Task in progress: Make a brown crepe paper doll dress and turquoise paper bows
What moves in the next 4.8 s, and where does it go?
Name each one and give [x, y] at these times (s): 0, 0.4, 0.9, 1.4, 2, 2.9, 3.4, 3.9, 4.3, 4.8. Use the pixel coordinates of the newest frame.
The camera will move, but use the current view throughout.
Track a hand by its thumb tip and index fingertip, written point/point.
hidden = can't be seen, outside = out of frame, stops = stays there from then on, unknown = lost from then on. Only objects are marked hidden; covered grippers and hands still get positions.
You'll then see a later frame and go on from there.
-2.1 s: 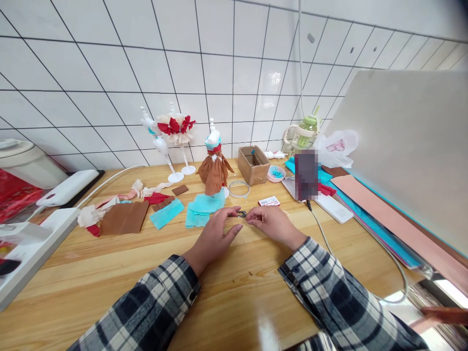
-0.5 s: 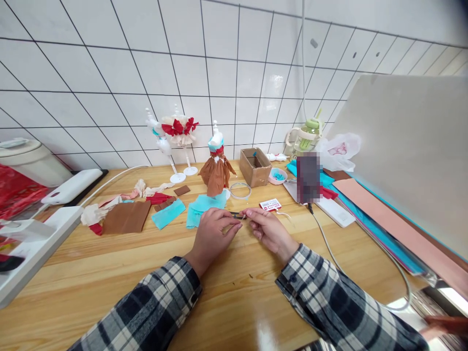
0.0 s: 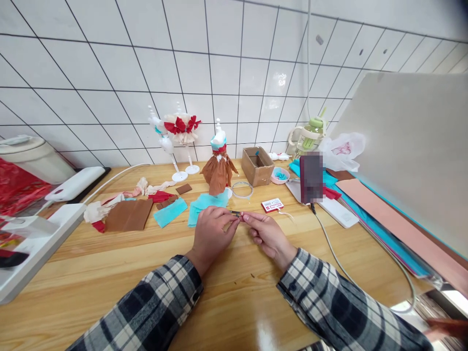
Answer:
small dark thread snips: [235, 214] [238, 214] [243, 215] [242, 216] [244, 218] [240, 214] [258, 212] stops
turquoise crepe paper bow piece: hidden hidden hidden hidden hidden [198, 218] [217, 234] [208, 235] [206, 255] [215, 231]
stack of turquoise crepe paper pieces: [208, 205] [208, 205] [208, 205] [208, 205] [208, 205] [208, 205] [238, 202] stops
left hand: [238, 220]/[236, 221] [242, 224]/[243, 221] [245, 235]/[245, 223] [247, 238]/[250, 219] [247, 235]/[250, 220] [226, 226]/[230, 221] [215, 253]/[212, 250] [204, 233]/[206, 235] [205, 233]/[209, 226] [215, 253]/[215, 253]
right hand: [244, 216]/[241, 214] [247, 214]/[247, 214] [253, 214]/[249, 213] [252, 216]/[251, 216] [254, 218]/[251, 218] [251, 216]/[253, 216] [222, 227]/[221, 223] [217, 247]/[217, 220] [220, 257]/[210, 252] [224, 251]/[217, 242]

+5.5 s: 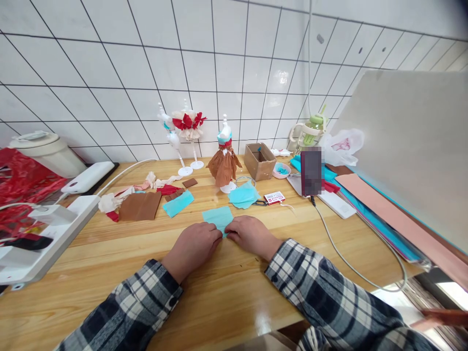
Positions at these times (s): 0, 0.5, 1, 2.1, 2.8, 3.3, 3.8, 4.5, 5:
turquoise crepe paper bow piece: [219, 219] [221, 219] [220, 221] [222, 225] [224, 227] [225, 230] [226, 233] [226, 235] [222, 234]
left hand: [221, 238]/[218, 243] [222, 236]/[220, 241] [221, 235]/[220, 239] [221, 234]/[222, 236] [221, 234]/[220, 238] [221, 234]/[221, 237] [222, 234]/[222, 236] [221, 235]/[222, 238] [226, 237]/[227, 231]

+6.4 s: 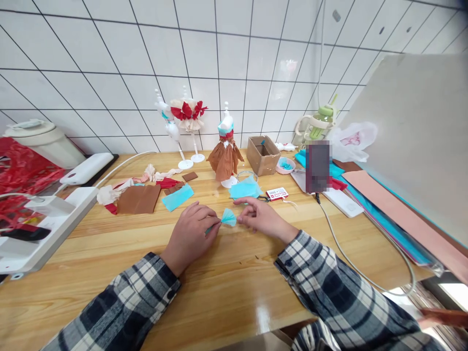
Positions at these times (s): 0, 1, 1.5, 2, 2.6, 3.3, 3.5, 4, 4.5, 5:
turquoise crepe paper bow piece: [226, 218] [230, 225] [226, 222] [225, 221] [239, 242] [224, 207] [226, 206] [229, 208] [232, 211] [231, 212]
left hand: [219, 223]/[221, 225] [223, 228]/[227, 228] [219, 226]/[223, 227] [219, 225]/[222, 226] [231, 239]/[236, 240] [223, 213]/[223, 217] [226, 214]/[225, 218] [227, 216]/[228, 219] stops
right hand: [239, 216]/[236, 204] [238, 220]/[224, 219] [284, 187]/[276, 184] [272, 197]/[271, 198] [255, 212]/[256, 213] [245, 209]/[246, 207] [234, 220]/[231, 216] [229, 218]/[240, 210] [230, 218]/[239, 211] [227, 219]/[236, 213]

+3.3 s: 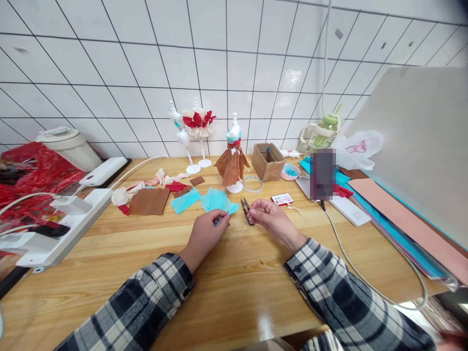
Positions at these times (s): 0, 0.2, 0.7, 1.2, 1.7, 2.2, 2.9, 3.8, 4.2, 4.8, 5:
turquoise crepe paper bow piece: [230, 211] [232, 210] [235, 212] [238, 215] [237, 216] [233, 212] [239, 216] [241, 231] [250, 264] [242, 245] [227, 238]
left hand: [229, 217]/[229, 221] [232, 218]/[231, 222] [233, 220]/[234, 223] [232, 224]/[238, 223] [231, 222]/[235, 222] [228, 220]/[231, 222] [232, 225]/[236, 226] [225, 231]/[234, 231] [236, 256]/[245, 263] [232, 245]/[234, 248] [232, 235]/[232, 239]
right hand: [251, 213]/[252, 212] [240, 224]/[237, 220] [235, 222]/[246, 215] [236, 222]/[245, 215] [234, 223]/[242, 217] [233, 228]/[242, 220] [235, 222]/[247, 220] [238, 233]/[234, 233] [244, 253]/[241, 254] [241, 237]/[241, 239] [237, 234]/[241, 235]

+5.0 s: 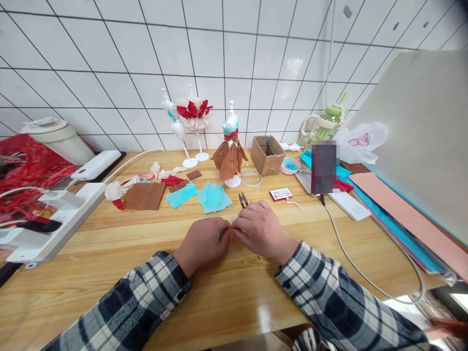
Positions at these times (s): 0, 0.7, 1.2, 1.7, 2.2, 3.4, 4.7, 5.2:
turquoise crepe paper bow piece: [223, 233] [227, 219] [231, 209] [238, 242] [240, 235] [235, 228] [229, 230] [230, 225]
left hand: [229, 230]/[229, 235] [227, 223]/[230, 223] [229, 215]/[231, 219] [222, 240]/[231, 239] [225, 236]/[232, 236] [231, 230]/[230, 238] [227, 226]/[226, 234] [228, 225]/[229, 231]
right hand: [234, 229]/[238, 231] [233, 223]/[230, 223] [233, 220]/[230, 221] [230, 231]/[231, 232] [250, 204]/[236, 212] [232, 232]/[232, 230] [236, 235]/[227, 225] [234, 227]/[231, 224]

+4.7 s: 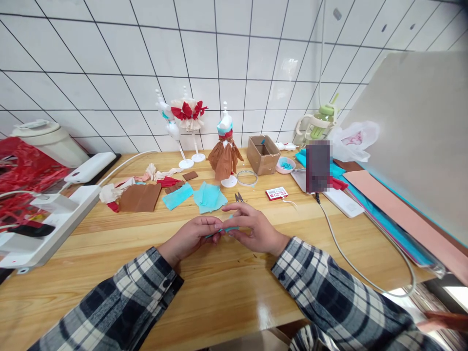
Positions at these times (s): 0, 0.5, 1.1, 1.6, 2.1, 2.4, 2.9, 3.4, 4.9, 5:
turquoise crepe paper bow piece: [225, 230] [226, 225] [228, 218] [223, 219] [222, 220] [226, 215] [224, 215] [226, 216] [241, 216] [245, 214]
left hand: [223, 226]/[222, 234] [223, 225]/[225, 231] [226, 225]/[226, 230] [226, 220]/[223, 225] [224, 214]/[218, 217] [224, 215]/[221, 209] [228, 220]/[224, 217] [227, 221]/[225, 222] [225, 226]/[223, 223] [212, 216]/[212, 215]
right hand: [231, 235]/[222, 225] [230, 226]/[227, 224] [229, 223]/[228, 216] [227, 222]/[230, 212] [222, 229]/[225, 227] [230, 221]/[230, 221] [227, 222]/[232, 222] [229, 224]/[230, 217] [242, 206]/[242, 205] [243, 207]/[242, 203]

